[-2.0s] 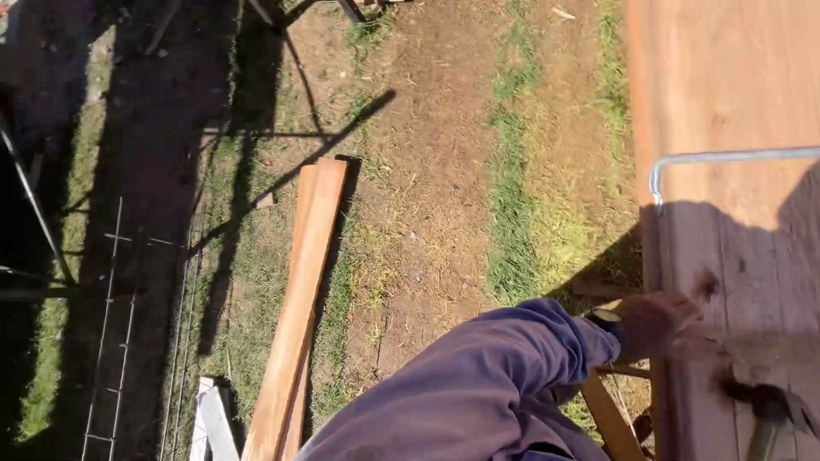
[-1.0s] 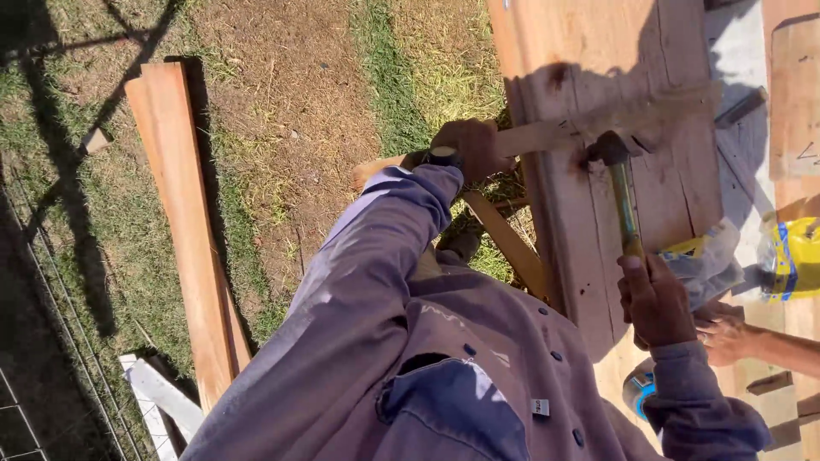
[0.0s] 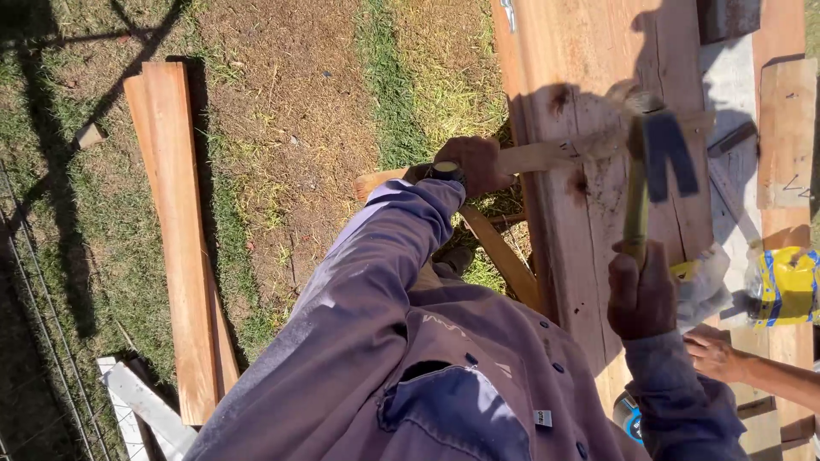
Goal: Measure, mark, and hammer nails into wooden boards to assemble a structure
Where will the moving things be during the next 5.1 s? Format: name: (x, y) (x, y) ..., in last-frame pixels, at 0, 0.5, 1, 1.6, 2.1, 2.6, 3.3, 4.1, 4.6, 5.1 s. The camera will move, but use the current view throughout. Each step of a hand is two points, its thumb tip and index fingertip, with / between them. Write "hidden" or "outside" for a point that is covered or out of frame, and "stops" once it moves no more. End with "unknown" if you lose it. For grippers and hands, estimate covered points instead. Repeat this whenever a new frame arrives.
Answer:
claw hammer with yellow handle: (637, 199) (767, 272) (776, 265) (749, 227) (599, 263) (594, 252) (598, 234) (595, 234) (602, 228) (479, 409)
left hand: (511, 177)/(487, 159) (511, 178)/(485, 160) (508, 178)/(487, 159) (512, 178)/(486, 159) (523, 183)/(493, 155) (535, 185)/(496, 159) outside outside outside (422, 57)/(403, 70)
right hand: (623, 256)/(630, 261) (706, 269)/(675, 260) (805, 277)/(738, 261) (670, 246)/(658, 231) (565, 302)/(566, 303) (545, 269)/(548, 269) (560, 245)/(553, 259) (562, 233)/(562, 270) (543, 244)/(542, 265) (421, 407)/(415, 413)

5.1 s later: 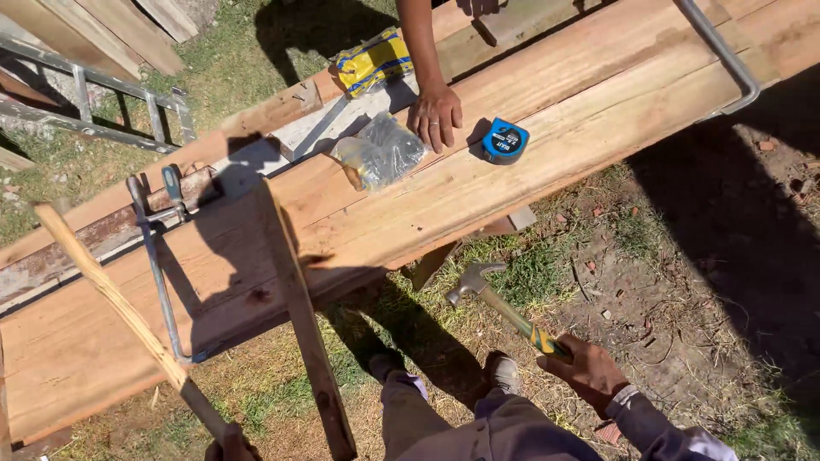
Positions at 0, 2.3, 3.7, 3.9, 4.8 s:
claw hammer with yellow handle: (510, 314) hidden outside stops
narrow wooden strip with dark knot: (138, 330) (639, 62) (715, 19) (744, 7) (657, 36)
blue tape measure: (505, 141) (505, 141) (505, 141) (505, 141) (526, 121)
clear plastic bag of nails with yellow label: (379, 152) (379, 152) outside outside hidden
left hand: (233, 414)/(244, 427) (588, 58)/(574, 31) outside outside (566, 111)/(518, 102)
right hand: (538, 362)/(554, 362) (720, 67)/(728, 31) (754, 117)/(749, 110) (800, 138)/(793, 135) (683, 150)/(696, 106)

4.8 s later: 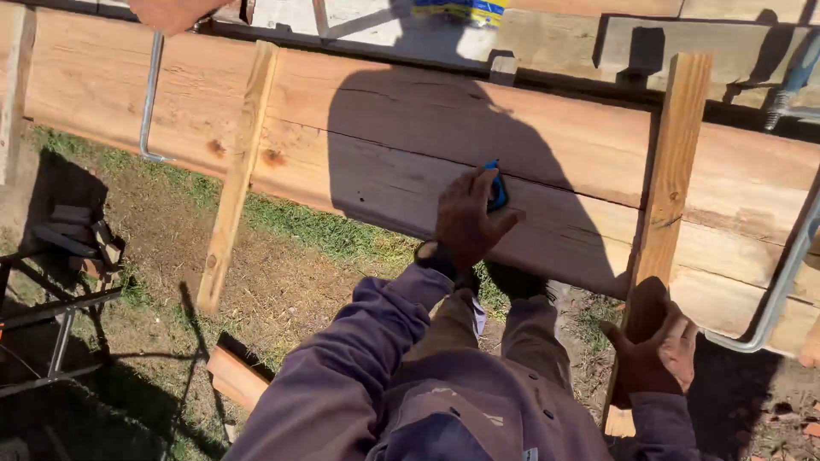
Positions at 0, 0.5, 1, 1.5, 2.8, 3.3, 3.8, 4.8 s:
narrow wooden strip with dark knot: (662, 224) (581, 253) (403, 134) (389, 150) (389, 150) (451, 152) (660, 266) (742, 253)
blue tape measure: (493, 190) (462, 192) (479, 185) (486, 265) hidden (768, 260) (808, 243) (813, 242)
left hand: (524, 214)/(493, 169) (510, 259)/(514, 234) (425, 185)/(407, 161) (470, 232)/(478, 235) (361, 199)/(353, 190) (443, 233)/(418, 220) (572, 376)/(551, 352) (653, 360)/(615, 327)
right hand: (606, 325)/(668, 299) (579, 287)/(610, 288) (458, 215)/(476, 163) (489, 227)/(488, 219) unknown

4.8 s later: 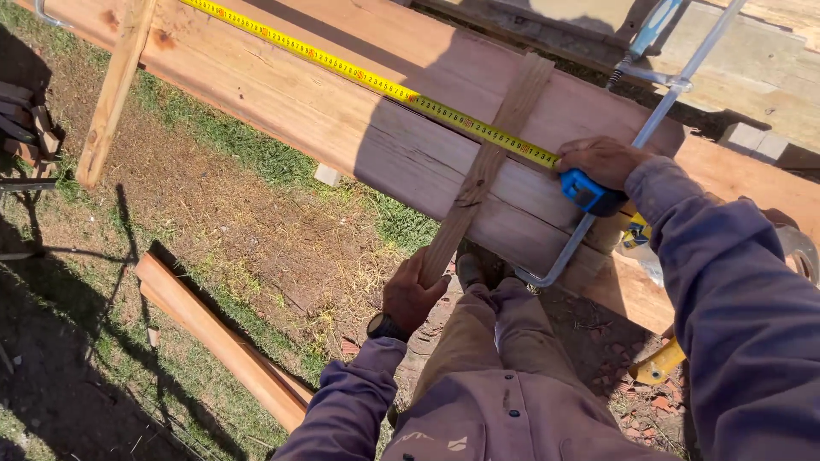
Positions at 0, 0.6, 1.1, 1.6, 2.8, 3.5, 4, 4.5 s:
narrow wooden strip with dark knot: (484, 173) (477, 180) (484, 176) (485, 170) (479, 179) (481, 175) (485, 167) (518, 98)
blue tape measure: (589, 192) outside outside outside hidden hidden hidden outside
clear plastic bag of nails with yellow label: (643, 246) (643, 246) (643, 246) (643, 246) (663, 245) (679, 224) stops
left hand: (446, 282)/(425, 250) (440, 277)/(421, 247) (439, 277)/(420, 248) (442, 277)/(420, 250) (438, 284)/(418, 254) (437, 282)/(419, 251) (448, 267)/(422, 240) (498, 97)/(514, 93)
right hand: (557, 164)/(554, 168) outside unknown

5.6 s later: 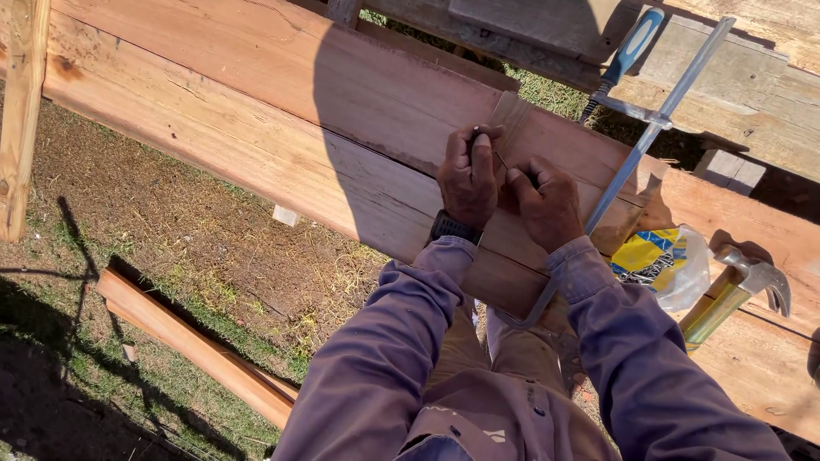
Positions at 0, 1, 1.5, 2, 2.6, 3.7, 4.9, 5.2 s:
claw hammer with yellow handle: (715, 312) (715, 312) (715, 312) (715, 312) outside (628, 177) (606, 178) (799, 125)
small steel nail: (478, 132) (502, 147) (498, 129) (500, 121) (505, 119) (514, 116) stops
left hand: (474, 136)/(488, 124) (509, 143)/(511, 144) (508, 135)/(507, 126) (511, 125)/(505, 113) (512, 125)/(506, 113) (509, 130)/(511, 114) stops
right hand: (513, 169)/(509, 174) (523, 153)/(519, 152) (607, 262)/(609, 243) (676, 376)/(697, 384) (762, 422)/(762, 423) (661, 252)/(670, 256) (637, 247)/(658, 245) (727, 243)/(741, 225)

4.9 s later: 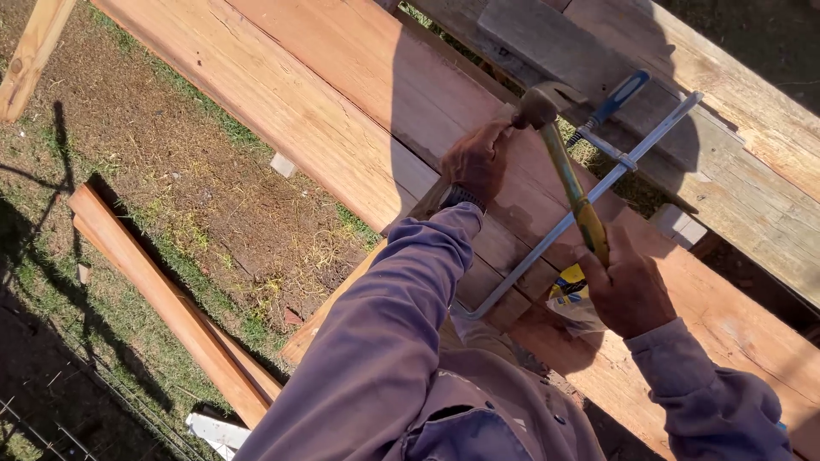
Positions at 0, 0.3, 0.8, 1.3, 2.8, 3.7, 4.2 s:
claw hammer with yellow handle: (571, 190) (717, 164) (654, 169) (591, 189) (723, 269) (601, 160) (544, 212)
left hand: (501, 137)/(507, 123) (503, 136)/(507, 125) (488, 137)/(489, 131) (487, 136)/(487, 136) (480, 142)/(482, 143) (477, 142)/(477, 141) (484, 141)/(483, 136)
right hand: (581, 251)/(599, 255) (642, 244)/(657, 235) (636, 243)/(635, 236) (583, 244)/(578, 251) (641, 269)/(631, 270) (587, 227)/(562, 236) (532, 257)/(529, 277)

